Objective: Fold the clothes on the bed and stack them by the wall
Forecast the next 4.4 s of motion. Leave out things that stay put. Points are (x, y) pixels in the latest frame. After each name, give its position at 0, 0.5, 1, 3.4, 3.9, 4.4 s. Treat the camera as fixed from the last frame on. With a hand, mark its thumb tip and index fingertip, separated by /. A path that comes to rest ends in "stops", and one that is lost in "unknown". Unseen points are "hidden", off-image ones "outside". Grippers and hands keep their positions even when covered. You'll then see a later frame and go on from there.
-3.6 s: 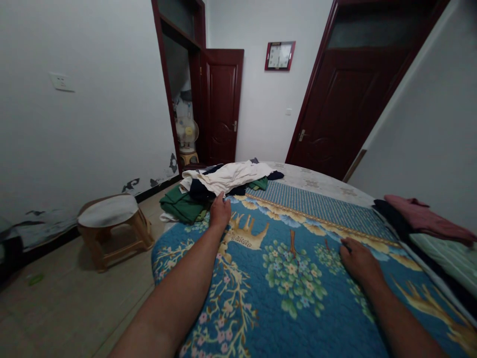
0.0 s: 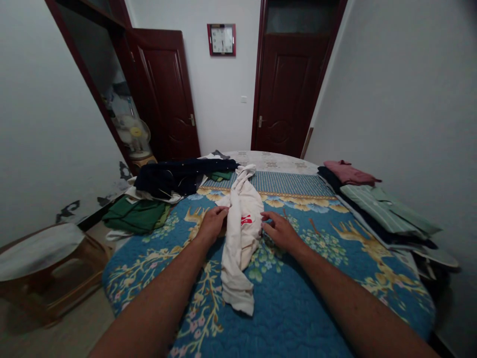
white T-shirt with yellow print: (241, 221) (241, 219) (237, 220) (256, 210) stops
left hand: (231, 210)/(231, 211) (209, 206)/(209, 202) (217, 204)/(215, 201) (227, 217)/(228, 210) (224, 214)/(229, 212) (228, 222)/(227, 224)
right hand: (261, 225)/(258, 218) (263, 220)/(260, 222) (251, 232)/(240, 219) unknown

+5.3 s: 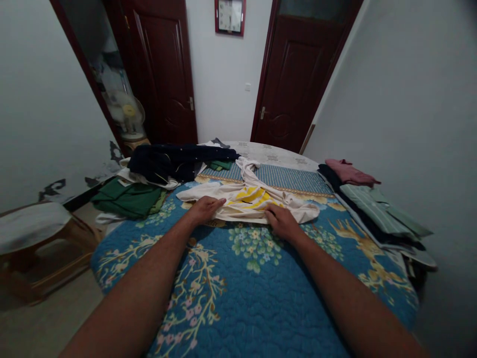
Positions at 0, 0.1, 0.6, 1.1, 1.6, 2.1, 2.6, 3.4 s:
white T-shirt with yellow print: (250, 203) (250, 202) (253, 201) (235, 205) (238, 203) (236, 202) (235, 207) (229, 220)
left hand: (228, 200)/(213, 212) (228, 200)/(213, 213) (210, 187)/(204, 199) (191, 179)/(188, 184) (229, 224)/(221, 222) (245, 222)/(242, 207) (245, 237)/(254, 226) (238, 269)/(256, 276)
right hand: (266, 211)/(263, 214) (270, 207)/(268, 211) (254, 222)/(250, 220) (269, 219)/(264, 210) (286, 207)/(282, 207) (256, 259)/(252, 253) (270, 232)/(271, 243) (253, 188)/(252, 181)

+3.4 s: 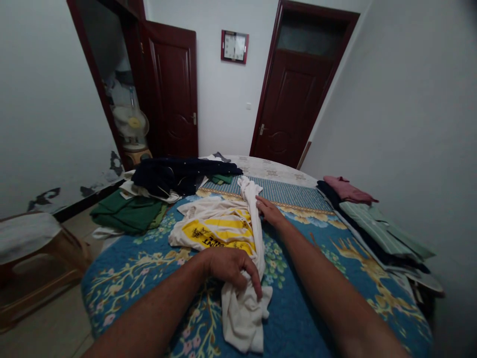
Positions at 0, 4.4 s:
white T-shirt with yellow print: (231, 237) (249, 206)
left hand: (242, 292)/(261, 300) (170, 181)/(167, 180)
right hand: (256, 203)/(254, 196) (374, 216)/(376, 214)

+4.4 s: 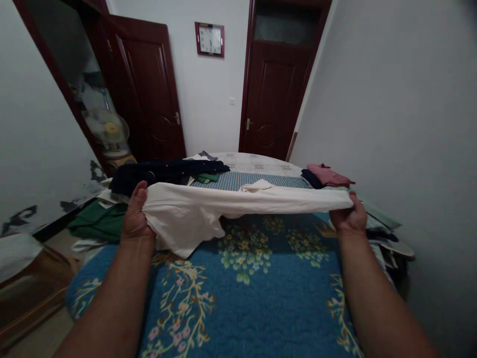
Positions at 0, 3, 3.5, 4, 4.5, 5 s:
white T-shirt with yellow print: (231, 202) (240, 186) (240, 198) (243, 203) (246, 207) (247, 206)
left hand: (147, 186)/(144, 185) (180, 185)/(176, 182) (190, 220)/(178, 202) unknown
right hand: (348, 197)/(350, 195) (322, 197)/(325, 194) (316, 215)/(317, 209) unknown

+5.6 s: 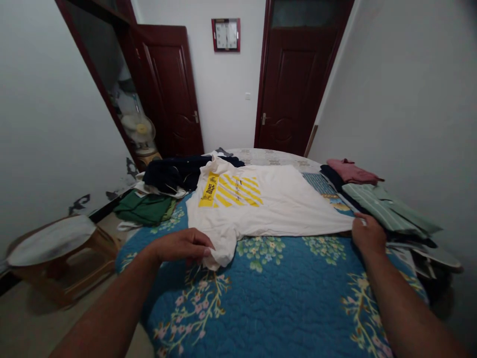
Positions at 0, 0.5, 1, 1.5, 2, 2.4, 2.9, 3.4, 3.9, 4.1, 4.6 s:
left hand: (212, 250)/(211, 257) (196, 211)/(193, 205) (201, 227)/(204, 219) (213, 260)/(209, 263) (202, 244)/(198, 247) (216, 255)/(212, 252) (215, 260)/(207, 264) (220, 256)/(213, 262) (245, 216)/(245, 204) (244, 219)/(242, 206) (226, 208)/(221, 198)
right hand: (358, 220)/(355, 215) (353, 219)/(354, 215) (351, 223)/(353, 221) (353, 224)/(353, 220) (354, 222)/(356, 220) (353, 223)/(357, 220) (359, 226)/(357, 224) (363, 233)/(360, 230) (289, 208)/(283, 200) (262, 210)/(262, 199) (304, 195)/(308, 190)

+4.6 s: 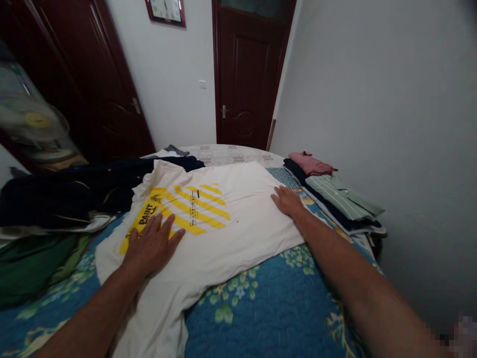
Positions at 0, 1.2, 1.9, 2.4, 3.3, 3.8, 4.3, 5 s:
left hand: (179, 230)/(172, 216) (156, 223)/(141, 215) (171, 225)/(170, 208) (187, 233)/(186, 217) (176, 228)/(172, 214) (179, 226)/(173, 213) (180, 224)/(174, 211) (132, 250)/(116, 237)
right hand: (272, 196)/(276, 189) (278, 196)/(280, 190) (253, 199)/(248, 190) (201, 224)/(199, 211) (264, 179)/(267, 175) (264, 183)/(266, 181) (266, 210)/(268, 200) (294, 212)/(296, 203)

